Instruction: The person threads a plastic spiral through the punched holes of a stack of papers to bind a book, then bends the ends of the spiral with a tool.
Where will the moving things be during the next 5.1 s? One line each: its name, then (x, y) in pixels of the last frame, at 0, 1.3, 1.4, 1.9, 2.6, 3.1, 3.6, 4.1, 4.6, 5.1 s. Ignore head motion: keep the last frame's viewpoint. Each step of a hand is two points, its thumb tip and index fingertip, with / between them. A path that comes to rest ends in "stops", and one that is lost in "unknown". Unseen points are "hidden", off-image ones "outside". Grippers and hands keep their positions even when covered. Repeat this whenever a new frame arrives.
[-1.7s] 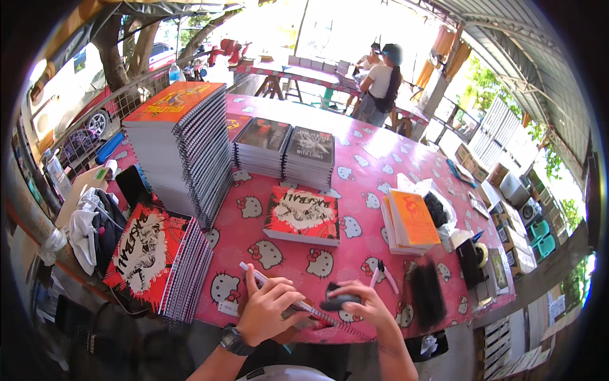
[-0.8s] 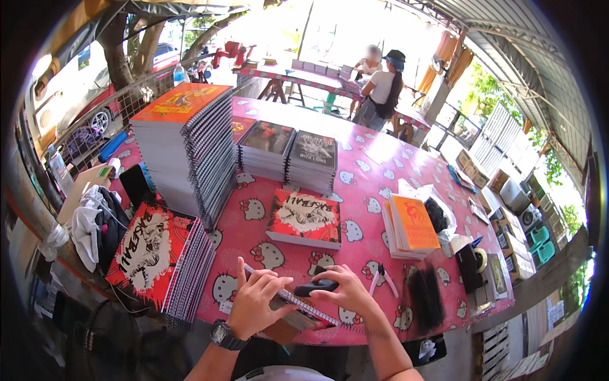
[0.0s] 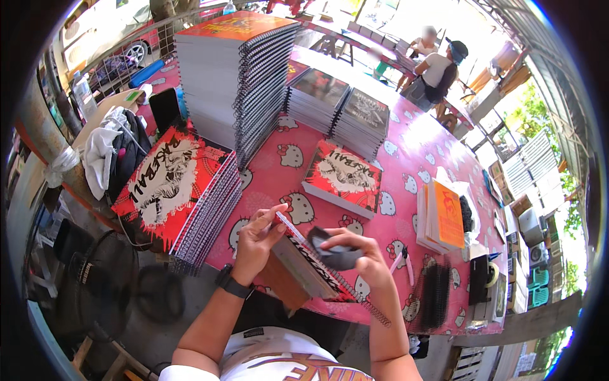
red Baseball book: (312, 265) (329, 274) (332, 278) (342, 294) (169, 173) (182, 185) (172, 183) stops
red Baseball book: (344, 174) (344, 174) (344, 174) (344, 174) (344, 174) (342, 174) (337, 223) (337, 259) (329, 247) (307, 263)
black plastic spiral: (338, 276) (339, 267) (340, 261) (354, 289) (222, 197) (204, 203) stops
left hand: (285, 227)/(284, 204) (304, 232)/(311, 218) (324, 249)/(329, 234) (344, 275)/(349, 266) (117, 161)/(117, 138) (159, 172)/(144, 146) (289, 208)/(284, 180) (298, 229)/(303, 213) (289, 217)/(293, 205) (288, 218)/(290, 218)
right hand: (336, 259)/(325, 240) (334, 249)/(348, 224) (332, 268)/(345, 237) (345, 275)/(356, 270) (413, 193)/(400, 166) (372, 192)/(376, 197) (382, 262)/(389, 259) (351, 303)/(359, 295) (345, 296)/(355, 285) (417, 286)/(422, 284)

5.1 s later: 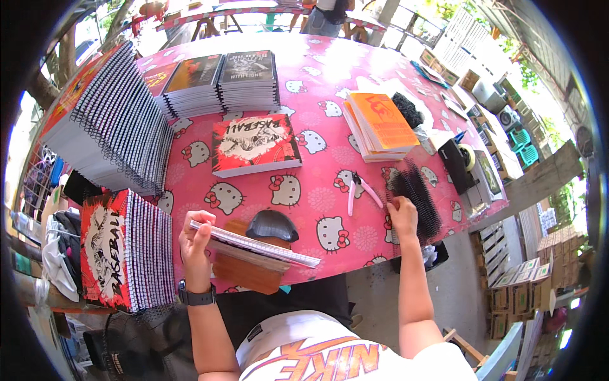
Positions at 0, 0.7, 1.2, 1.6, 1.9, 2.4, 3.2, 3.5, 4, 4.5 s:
red Baseball book: (255, 246) (244, 241) (248, 243) (251, 237) (249, 244) (247, 245) (243, 242) (247, 244) (251, 245) (253, 239)
black rubber pad tool: (272, 226) (272, 226) (272, 226) (272, 226) (272, 226) (265, 228) (298, 233) (307, 232) (320, 252) (309, 249)
black plastic spiral: hidden (402, 196) (342, 258) (334, 261) (329, 266) (316, 270) (320, 275) (323, 272) (336, 267) (314, 267)
left hand: (203, 219)/(207, 217) (316, 262)/(303, 237) (315, 262)/(311, 230) (318, 263)/(311, 228) (311, 274)/(312, 245) (315, 277)/(312, 265) (311, 280)/(311, 268) (311, 276)/(310, 266) (303, 272)/(296, 260) (283, 263)/(273, 254)
right hand: (390, 203)/(395, 200) (405, 189)/(402, 181) (327, 265)/(324, 254) (326, 270)/(322, 260) (324, 266)/(320, 249) (279, 244)/(258, 226) (309, 256)/(287, 226) (314, 258)/(296, 224) (339, 251)/(308, 241) (320, 255)/(304, 242)

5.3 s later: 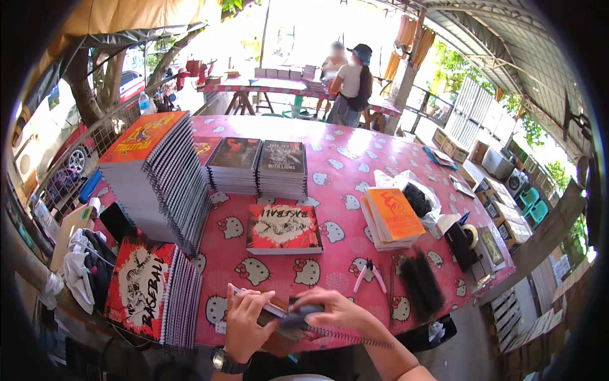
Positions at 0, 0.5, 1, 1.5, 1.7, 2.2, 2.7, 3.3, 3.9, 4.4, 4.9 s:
black rubber pad tool: (300, 319) (282, 308) (299, 309) (313, 294) (331, 314) (331, 314) (331, 314) (331, 314) (305, 292) (296, 292) (281, 292)
black plastic spiral: (343, 336) (331, 333) (325, 334) (320, 330) (320, 330) (320, 330) (320, 330) (320, 330) (303, 321) (302, 321) (303, 309)
left hand: (284, 319)/(271, 294) (275, 316)/(265, 286) (238, 294)/(228, 272) (199, 225)/(221, 204) (203, 196)/(228, 194) (268, 182)/(305, 185) (272, 168)/(291, 172) (307, 222)/(309, 207) (238, 289)/(232, 269) (242, 291)/(234, 277) (250, 293)/(236, 270)
right hand: (305, 313)/(300, 299) (299, 309)/(290, 298) (287, 305)/(278, 298) (305, 302)/(319, 276) (311, 294)/(317, 272) (284, 288)/(259, 264) (279, 284)/(253, 265) (323, 244)/(313, 247) (302, 306)/(299, 280) (301, 313)/(285, 299) (302, 308)/(282, 296)

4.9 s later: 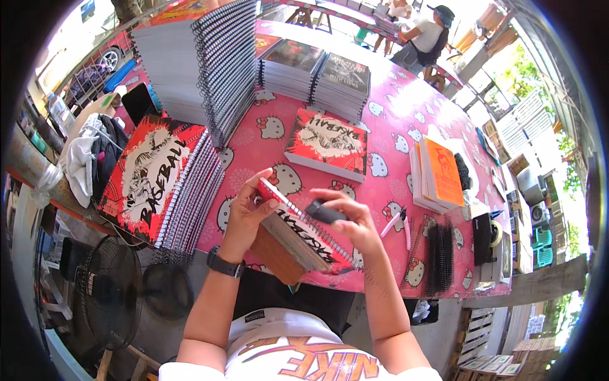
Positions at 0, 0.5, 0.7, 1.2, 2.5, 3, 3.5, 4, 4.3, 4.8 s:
red Baseball book: (304, 233) (305, 230) (303, 233) (313, 241) (293, 201) (130, 166) (151, 178) (147, 175) stops
black rubber pad tool: (325, 211) (312, 193) (301, 191) (320, 198) stops
black plastic spiral: (328, 238) (324, 236) (318, 235) (321, 238) (311, 145) (185, 188) (181, 195) (176, 195) (179, 195) (177, 187)
left hand: (278, 204)/(270, 173) (276, 197)/(269, 169) (272, 196)/(269, 170) (282, 200)/(287, 183) (248, 253)/(209, 182) (85, 190)/(63, 180) (104, 196)/(104, 182) (98, 196)/(105, 181) (98, 199)/(104, 182) (93, 197)/(102, 180)
right hand: (339, 237)/(317, 217) (320, 211)/(305, 194) (310, 209)/(297, 193) (323, 215)/(328, 194) (444, 173)/(442, 158) (196, 75)/(202, 61) (201, 118)/(202, 123) (196, 121)/(199, 126) (197, 122)/(195, 128) (200, 126)/(205, 121)

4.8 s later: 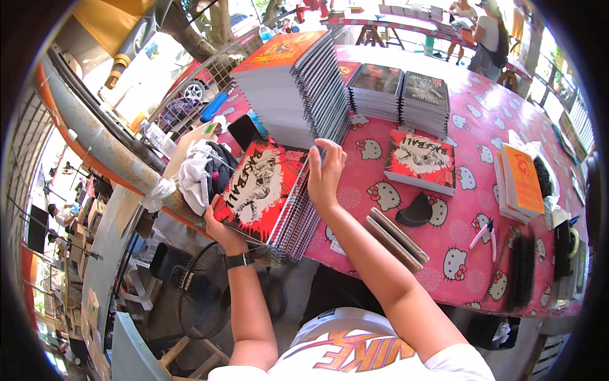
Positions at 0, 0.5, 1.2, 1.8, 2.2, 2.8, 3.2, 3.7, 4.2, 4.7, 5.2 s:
red Baseball book: (422, 159) (422, 159) (453, 176) (390, 231) (383, 227) (392, 224) (392, 224) (389, 222) (385, 217) stops
black plastic spiral: hidden hidden hidden hidden hidden hidden hidden hidden (522, 259) (444, 256) (440, 256)
left hand: (207, 207)/(215, 194) (193, 221)/(193, 207) (388, 210)/(383, 183) (356, 206)/(356, 193) (347, 214)/(337, 186) (312, 198)/(309, 180) (423, 259)/(423, 220) (429, 267)/(436, 243) (435, 249)/(439, 233) (416, 247)/(426, 243) (419, 248)/(422, 246)
right hand: (309, 150)/(312, 146) (427, 169)/(426, 161) (481, 206)/(485, 210) (408, 280)/(427, 258) (403, 257)/(426, 227) (497, 259)/(505, 252) (491, 266)/(498, 265) (500, 269)/(506, 268) (516, 266)/(523, 249) (444, 264)/(441, 246) (437, 259)/(435, 250)

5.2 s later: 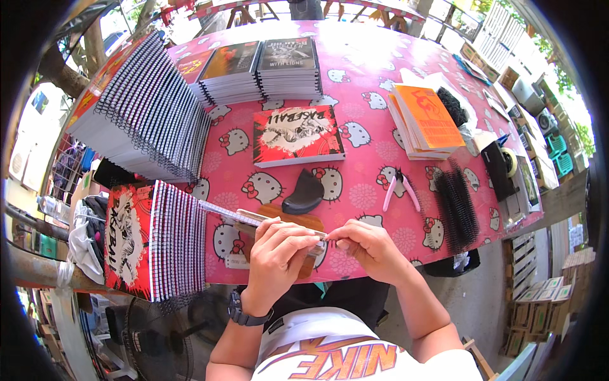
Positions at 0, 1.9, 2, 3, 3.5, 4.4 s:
black rubber pad tool: (304, 193) (304, 193) (304, 193) (333, 211) (342, 220) (327, 241)
black plastic spiral: (343, 241) (343, 245) (343, 245) (365, 260) (372, 256) (372, 258)
left hand: (312, 243)/(314, 241) (322, 246)/(320, 236) (323, 247)/(320, 236) (317, 242)/(313, 237) (301, 240)/(290, 230) (299, 240)/(284, 218)
right hand: (340, 245)/(333, 237) (334, 247)/(339, 239) (334, 248)/(340, 238) (323, 230)/(325, 198) (340, 232)/(327, 214) (339, 255)/(316, 237)

